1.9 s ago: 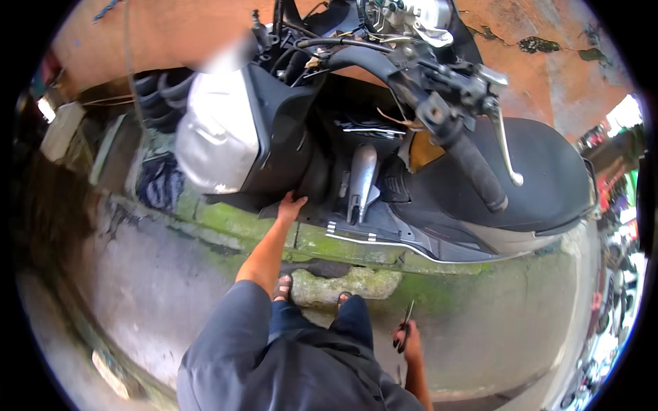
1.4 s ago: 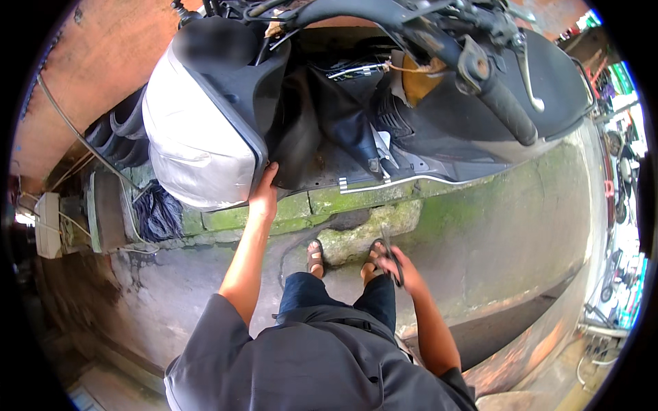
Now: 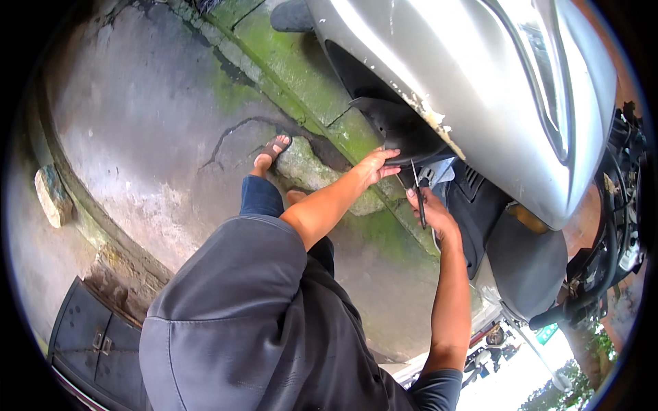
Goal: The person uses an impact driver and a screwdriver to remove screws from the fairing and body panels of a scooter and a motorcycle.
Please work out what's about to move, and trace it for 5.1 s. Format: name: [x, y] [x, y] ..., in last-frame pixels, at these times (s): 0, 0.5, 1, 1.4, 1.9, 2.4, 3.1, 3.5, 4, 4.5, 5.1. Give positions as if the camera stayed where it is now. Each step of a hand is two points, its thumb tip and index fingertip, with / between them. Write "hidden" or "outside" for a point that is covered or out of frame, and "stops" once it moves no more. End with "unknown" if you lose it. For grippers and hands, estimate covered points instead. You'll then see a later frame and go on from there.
black-handled scissors: [418, 195] [427, 183] [425, 184] [426, 177] [431, 181] [429, 182] [425, 172] [420, 165] [419, 160] [417, 152] [416, 148]
large black rubber sheet: [401, 132] [407, 131] [412, 134] [411, 131] [412, 130] [413, 130] [414, 131] [414, 128] [410, 126] [415, 119] [414, 118]
left hand: [397, 149]/[397, 149] [393, 143]/[397, 145] [416, 158]/[416, 162] [413, 155]/[414, 157] [414, 152]/[416, 158] [415, 156]/[416, 160] [414, 158]/[416, 164] [411, 158]/[411, 163] [410, 160]/[409, 166] [407, 160]/[406, 166] [404, 165]/[402, 169]
right hand: [408, 193]/[416, 196] [416, 170]/[417, 184] [416, 177]/[423, 187] [418, 173]/[418, 183] [420, 172]/[424, 186] [418, 167]/[420, 182] [414, 158]/[416, 174] [409, 151]/[414, 167] [405, 142]/[410, 158] [405, 130]/[408, 147] [404, 129]/[410, 147]

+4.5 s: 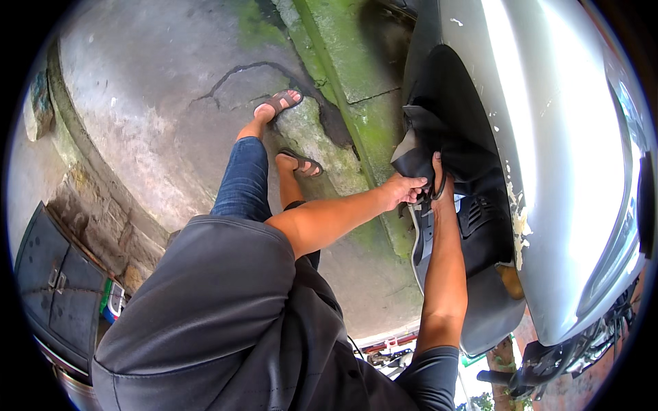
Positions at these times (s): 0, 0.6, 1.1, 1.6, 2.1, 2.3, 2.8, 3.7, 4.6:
black-handled scissors: [439, 177] [440, 173] [438, 172] [439, 171] [433, 173] [412, 215] [340, 303] [284, 361] [346, 366]
small black rubber piece: [413, 163] [410, 164] [408, 164] [405, 156] [387, 185] [345, 211] [359, 269] [386, 315] [395, 355]
large black rubber sheet: [450, 144] [451, 143] [450, 144] [452, 143] [429, 138] [429, 138] hidden hidden hidden
left hand: [425, 180]/[421, 185] [420, 184]/[416, 186] [417, 185]/[413, 185] [414, 176]/[409, 179] [383, 203]/[378, 209] [347, 228]/[338, 228] [344, 278]/[346, 263] [388, 316]/[391, 313] [395, 357]/[396, 353]
right hand: [437, 151]/[431, 167] [437, 150]/[434, 169] [437, 148]/[433, 164] [437, 149]/[430, 162] [437, 153]/[427, 164] [409, 211]/[405, 202] [347, 303]/[344, 296] [281, 367]/[284, 363] [351, 366]/[346, 364]

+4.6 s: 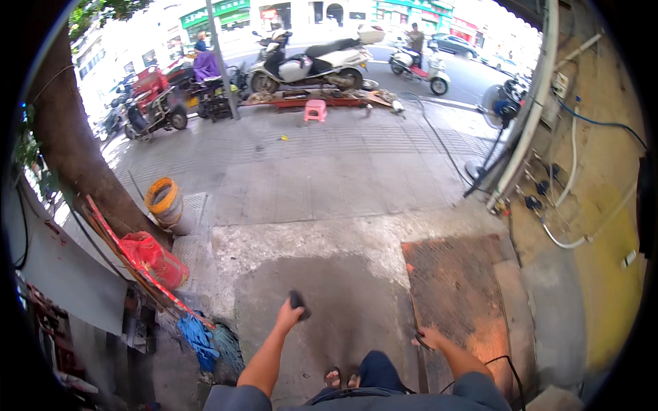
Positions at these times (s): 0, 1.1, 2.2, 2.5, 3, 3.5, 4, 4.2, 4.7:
black-handled scissors: [421, 338] [449, 192] [455, 111] [456, 98] [457, 84] [451, 76] [446, 71] [439, 70] [427, 58]
small black rubber piece: [299, 305] [345, 185] [396, 102] [416, 73] [407, 95] [422, 62] [415, 77] [412, 75] [411, 46]
left hand: [301, 310]/[296, 303] [342, 183]/[335, 184] [395, 99]/[391, 101] [414, 72]/[410, 73] [407, 94]/[405, 95] [421, 62]/[417, 62] [415, 77]/[414, 77] [412, 75]/[410, 75] [411, 45]/[407, 46]
right hand: [410, 342]/[418, 337] [441, 192]/[444, 196] [451, 112]/[453, 115] [456, 118]/[458, 120] [455, 84]/[456, 86] [454, 96]/[456, 98] [444, 71]/[445, 73] [437, 70]/[439, 72] [426, 57]/[428, 59]

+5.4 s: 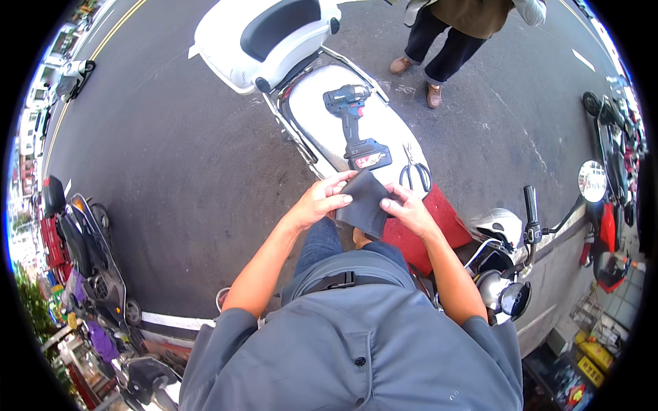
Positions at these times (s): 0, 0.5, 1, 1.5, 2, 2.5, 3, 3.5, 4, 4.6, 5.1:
small black rubber piece: [364, 202] [409, 172] [383, 172] [371, 170] [371, 192] [379, 179] [381, 179] [390, 173] [387, 178] [386, 188] [384, 180]
cordless impact driver: [353, 125] [353, 133] [348, 127] [348, 134] [362, 152] [360, 135] [364, 133] [369, 133] [373, 131] [381, 136] [377, 131]
left hand: [350, 200]/[356, 176] [348, 146]/[346, 152] [350, 137]/[353, 143] [345, 144]/[350, 150] [360, 164]/[364, 168] [366, 148]/[368, 151] [370, 145]/[370, 150] [380, 144]/[383, 150] [384, 148]/[385, 153] [391, 156]/[389, 156] [389, 147]/[388, 150]
right hand: [382, 201]/[380, 194] [418, 168]/[415, 162] [394, 156]/[385, 157] [374, 155]/[377, 158] [376, 183]/[373, 183] [379, 194]/[377, 195] [377, 196]/[375, 193] [393, 189]/[389, 185] [384, 193]/[381, 189] [378, 207]/[382, 203] [371, 196]/[372, 195]

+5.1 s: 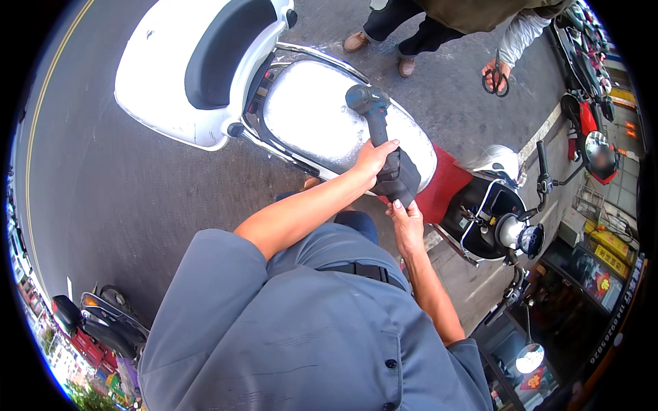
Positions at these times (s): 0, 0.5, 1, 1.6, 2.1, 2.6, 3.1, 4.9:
small black rubber piece: [402, 178] [400, 177] [397, 177] [392, 178] [362, 183] [418, 258] [432, 302] [417, 313]
cordless impact driver: [375, 123] [371, 123] [370, 122] [367, 124] [361, 127] [436, 240] [466, 286] [436, 310]
left hand: [396, 141]/[392, 140] [391, 139]/[389, 142] [388, 142]/[388, 146] [382, 142]/[384, 147] [364, 149]/[369, 141] [423, 257]/[436, 239] [449, 295]/[460, 288] [426, 314]/[428, 311]
right hand: [396, 200]/[395, 196] [387, 199]/[387, 197] [390, 197]/[388, 196] [382, 200]/[383, 194] [391, 260]/[387, 256] [383, 287]/[381, 284] [415, 363]/[413, 358] [304, 361]/[298, 348]

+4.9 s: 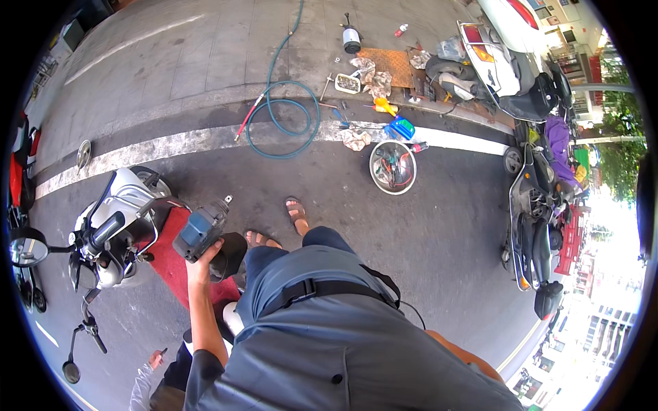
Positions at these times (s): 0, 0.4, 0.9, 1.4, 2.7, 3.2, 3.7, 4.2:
small black rubber piece: [230, 254] [236, 251] [235, 243] [252, 245] [280, 269] [309, 268] [367, 215] [376, 205]
cordless impact driver: [203, 235] [212, 231] [216, 218] [233, 216] [295, 228] [297, 241] [354, 208] [366, 199]
left hand: [218, 244]/[214, 233] [227, 242]/[224, 232] [232, 231]/[224, 219] [249, 230]/[242, 217] [308, 242]/[291, 224] [312, 248]/[304, 237] [363, 217]/[355, 209] [375, 207]/[363, 196]
right hand: [381, 330]/[376, 320] [387, 328]/[383, 320] [379, 309]/[375, 300] [394, 286]/[392, 283] [366, 308]/[366, 298] [369, 236]/[367, 234] [397, 180]/[396, 181] [388, 160]/[393, 161]

